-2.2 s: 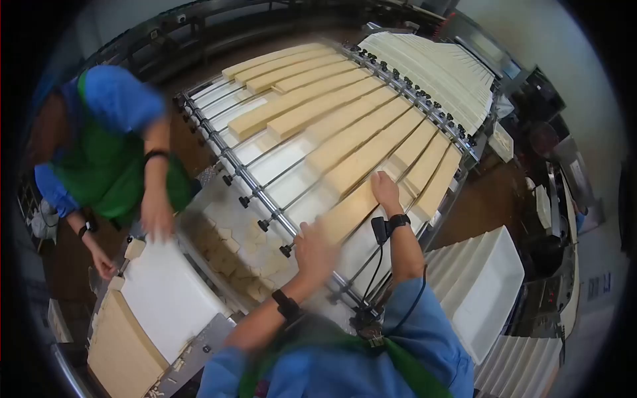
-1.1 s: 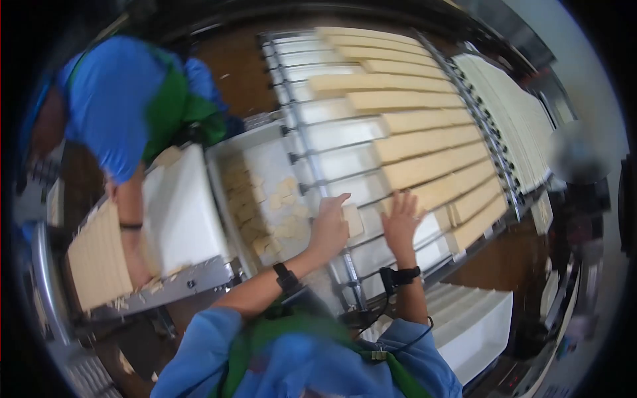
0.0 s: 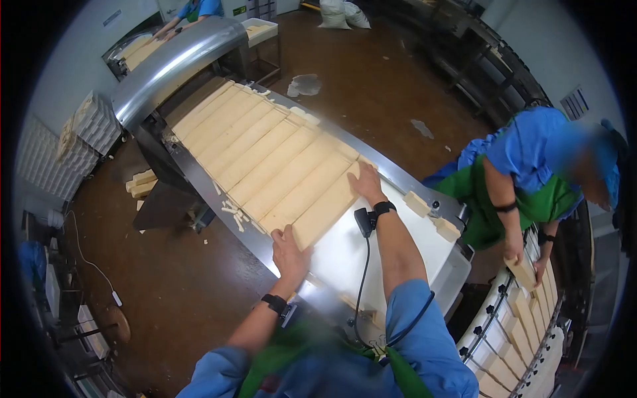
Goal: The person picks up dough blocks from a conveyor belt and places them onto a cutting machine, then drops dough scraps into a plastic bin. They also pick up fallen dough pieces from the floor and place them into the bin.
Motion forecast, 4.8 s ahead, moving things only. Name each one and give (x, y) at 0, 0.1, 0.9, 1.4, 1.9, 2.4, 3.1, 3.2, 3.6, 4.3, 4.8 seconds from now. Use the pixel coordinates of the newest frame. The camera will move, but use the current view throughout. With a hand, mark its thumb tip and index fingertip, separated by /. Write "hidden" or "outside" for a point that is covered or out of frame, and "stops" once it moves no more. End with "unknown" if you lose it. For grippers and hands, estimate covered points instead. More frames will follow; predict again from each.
long dough block: (326, 211) (329, 210) (406, 301) outside outside outside stops
long dough block: hidden hidden hidden hidden hidden hidden (341, 227) (341, 227) (321, 204) (323, 206) (390, 261)
small dough scrap: hidden hidden hidden hidden hidden hidden (420, 343) (407, 339) hidden hidden hidden
left hand: (311, 248)/(290, 227) (314, 248)/(293, 227) (372, 305)/(386, 282) outside outside outside (412, 352)/(431, 342) (390, 337)/(403, 327) (292, 245)/(274, 227) (307, 241)/(290, 219) (341, 264)/(346, 236)
right hand: (349, 174)/(359, 161) (351, 176)/(361, 164) (443, 312)/(450, 314) outside outside outside (467, 373)/(489, 367) (458, 351)/(478, 338) (344, 212)/(353, 191) (354, 177)/(363, 168) (412, 260)/(425, 260)

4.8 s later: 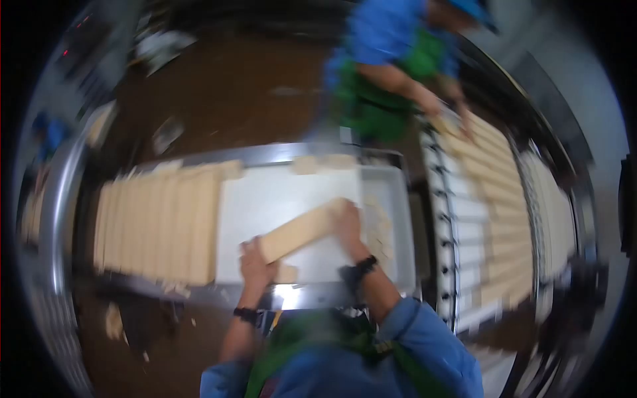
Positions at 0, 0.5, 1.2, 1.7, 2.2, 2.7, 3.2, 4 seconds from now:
long dough block: (302, 230) (464, 289) (495, 314) (504, 307) stops
long dough block: (204, 225) (204, 225) (204, 225) (204, 225) (204, 225) (232, 225) (233, 224) (335, 232)
small dough scrap: hidden hidden hidden (448, 313) (314, 268) (333, 268) stops
left hand: (273, 261)/(256, 237) (429, 302)/(442, 280) (483, 323)/(485, 305) (468, 320)/(478, 299) (348, 281)/(341, 268) (235, 274)/(208, 269) (237, 267)/(209, 263) (306, 262)/(291, 239)
right hand: (327, 211)/(341, 202) (495, 289)/(501, 288) (506, 308)/(515, 305) (476, 319)/(493, 307) (434, 272)/(446, 249) (228, 189)/(228, 167) (226, 187)/(228, 174) (365, 214)/(380, 203)

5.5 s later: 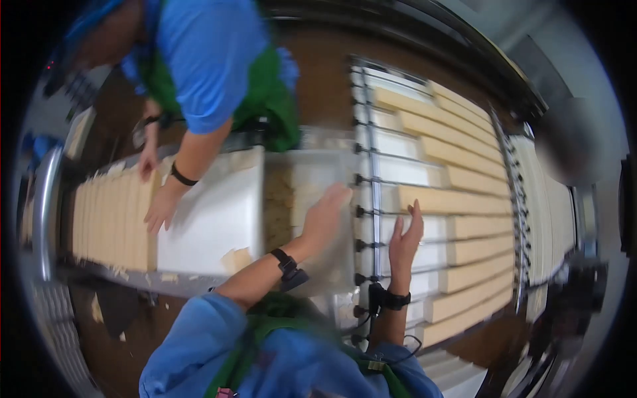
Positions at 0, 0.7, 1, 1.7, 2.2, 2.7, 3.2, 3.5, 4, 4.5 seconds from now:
long dough block: hidden (103, 238) (120, 231) (136, 226) (185, 225) (403, 237) (442, 231) (452, 236) (425, 240) hidden
long dough block: hidden hidden (139, 217) (139, 217) (139, 217) (139, 217) (139, 217) (139, 217) (139, 217) (158, 216)
left hand: (335, 207)/(340, 186) (131, 272)/(123, 273) (130, 261)/(119, 259) (148, 256)/(130, 244) (182, 251)/(166, 226) (362, 252)/(370, 216) (394, 230)/(399, 209) (372, 228)/(385, 211) (165, 243)/(149, 239) (142, 261)/(123, 257)
right hand: (400, 218)/(418, 201) (115, 238)/(105, 222) (129, 198)/(131, 185) (164, 187)/(172, 174) (222, 206)/(237, 196) (444, 225)/(445, 224) (399, 226)/(417, 217) (388, 233)/(409, 217) (256, 211)/(266, 186) (136, 189)/(137, 175)

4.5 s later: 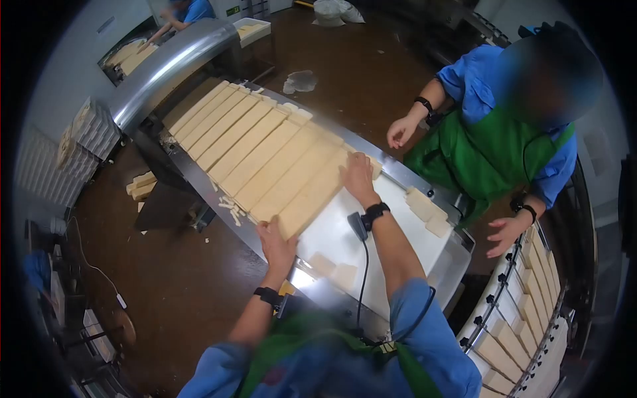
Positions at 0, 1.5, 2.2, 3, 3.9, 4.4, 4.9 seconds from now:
long dough block: (317, 196) (471, 365) (487, 374) hidden hidden (490, 378) (490, 378)
long dough block: hidden hidden (303, 185) (303, 185) (355, 231) (413, 296) (460, 385)
left hand: (294, 237)/(273, 216) (463, 372)/(483, 355) (475, 364)/(491, 354) (282, 231)/(259, 218) (320, 251)/(318, 223) (376, 294)/(387, 272) outside/(466, 386)
right hand: (340, 167)/(349, 155) (495, 376)/(494, 377) (470, 364)/(486, 361) (371, 213)/(378, 196) (392, 214)/(407, 210) (444, 303)/(455, 306) (479, 386)/(477, 388)

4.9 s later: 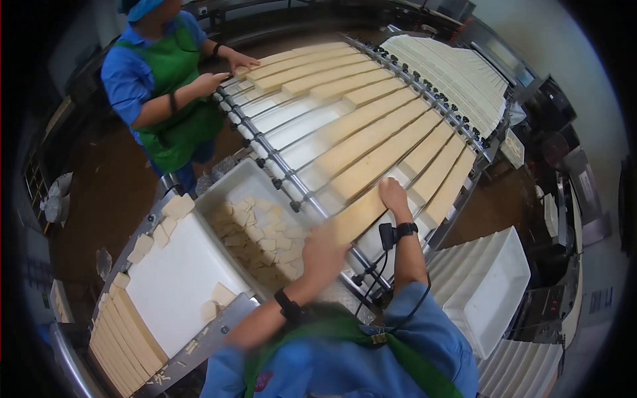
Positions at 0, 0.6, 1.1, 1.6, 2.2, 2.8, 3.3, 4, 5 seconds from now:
long dough block: (358, 214) (385, 191) (381, 192) (373, 205) (373, 205) hidden hidden hidden hidden
long dough block: hidden hidden hidden (128, 344) (128, 344) (128, 344) (125, 339) (132, 316) (380, 242)
left hand: (348, 248)/(336, 225) (351, 222)/(339, 193) (278, 254)/(266, 235) (216, 332)/(187, 329) (217, 337)/(193, 330) (186, 361)/(173, 364) (157, 354)/(145, 362) (162, 339)/(144, 337) (357, 279)/(352, 248)
right hand: (383, 178)/(389, 177) (352, 226)/(357, 202) (343, 220)/(350, 196) (222, 292)/(204, 275) (222, 297)/(228, 287) (201, 307)/(201, 299) (120, 312)/(112, 303) (138, 276)/(142, 262) (413, 197)/(412, 199)

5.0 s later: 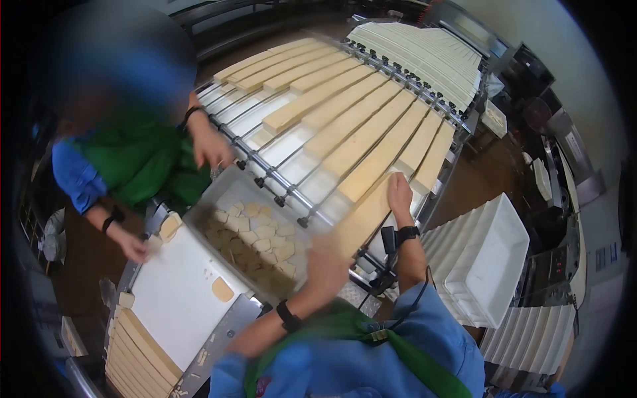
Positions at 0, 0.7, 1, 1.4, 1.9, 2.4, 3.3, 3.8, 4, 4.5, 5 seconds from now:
long dough block: (363, 219) (391, 189) (381, 186) (317, 264) hidden hidden hidden hidden hidden hidden hidden
long dough block: (149, 343) (149, 343) (149, 343) (149, 343) (152, 337) (158, 331) (236, 265) (389, 236) (394, 228) (407, 209) (408, 206)
small dough scrap: hidden (358, 219) (293, 245) hidden hidden hidden hidden hidden hidden hidden hidden
left hand: (349, 260)/(338, 230) (362, 230)/(348, 208) (288, 256)/(280, 234) (201, 343)/(192, 338) (167, 372)/(157, 382) (163, 367)/(153, 375) (215, 312)/(191, 299) (383, 280)/(372, 250) (394, 263)/(377, 238) (392, 251)/(373, 219) (303, 257)/(286, 234)
right hand: (394, 174)/(393, 176) (361, 230)/(363, 205) (356, 227)/(358, 203) (199, 301)/(179, 290) (127, 334)/(116, 326) (128, 322)/(124, 310) (245, 240)/(255, 224) (422, 192)/(422, 191) (418, 190)/(425, 181) (389, 253)/(395, 225) (384, 250)/(386, 221)

